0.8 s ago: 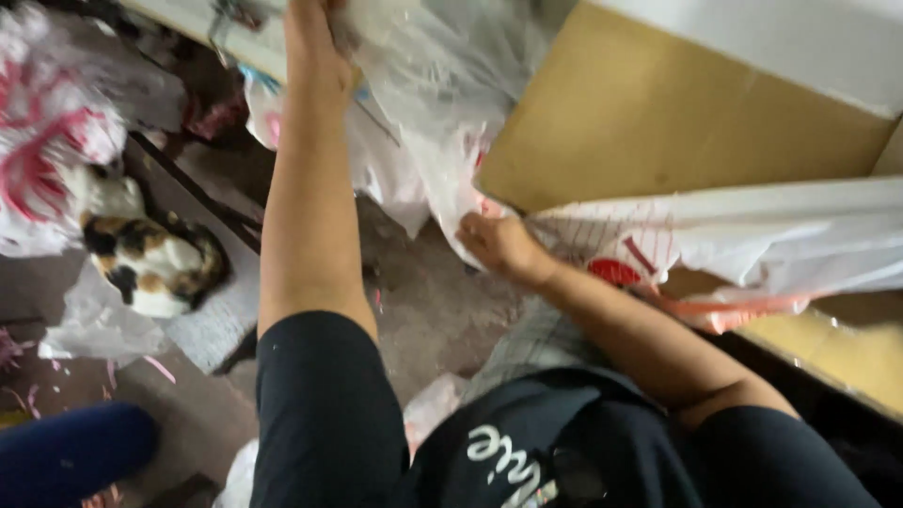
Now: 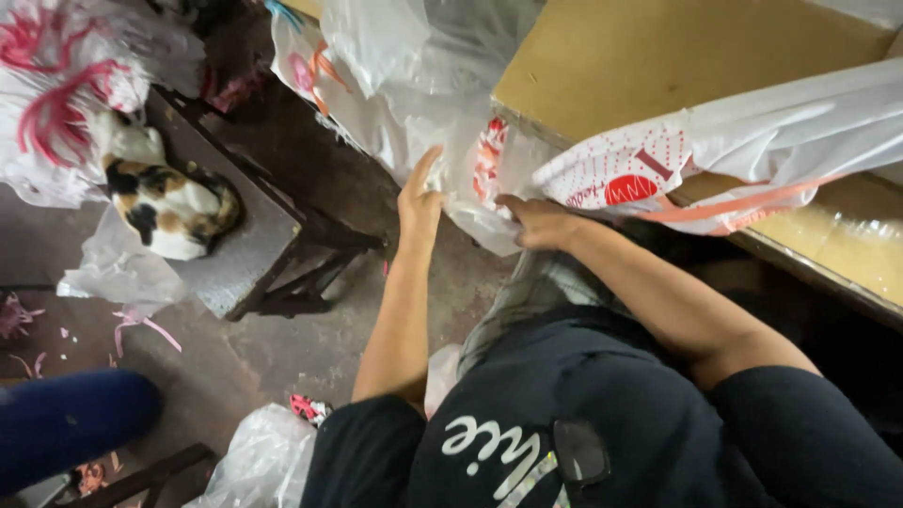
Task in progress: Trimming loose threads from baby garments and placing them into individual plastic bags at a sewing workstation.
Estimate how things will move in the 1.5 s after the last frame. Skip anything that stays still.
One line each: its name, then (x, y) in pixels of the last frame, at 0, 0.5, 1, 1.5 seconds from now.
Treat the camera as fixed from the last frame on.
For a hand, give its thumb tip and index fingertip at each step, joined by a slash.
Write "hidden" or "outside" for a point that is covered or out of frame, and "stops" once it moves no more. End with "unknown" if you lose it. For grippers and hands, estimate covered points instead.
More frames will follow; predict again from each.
large clear plastic bag of baby garments: (444, 120) (431, 85) (427, 9) (464, 21)
left hand: (440, 203)/(439, 148) (419, 182)/(412, 147) (371, 61)/(370, 39) (380, 64)/(375, 40)
right hand: (512, 242)/(494, 204) (487, 190)/(490, 191) (429, 120)/(463, 104) outside

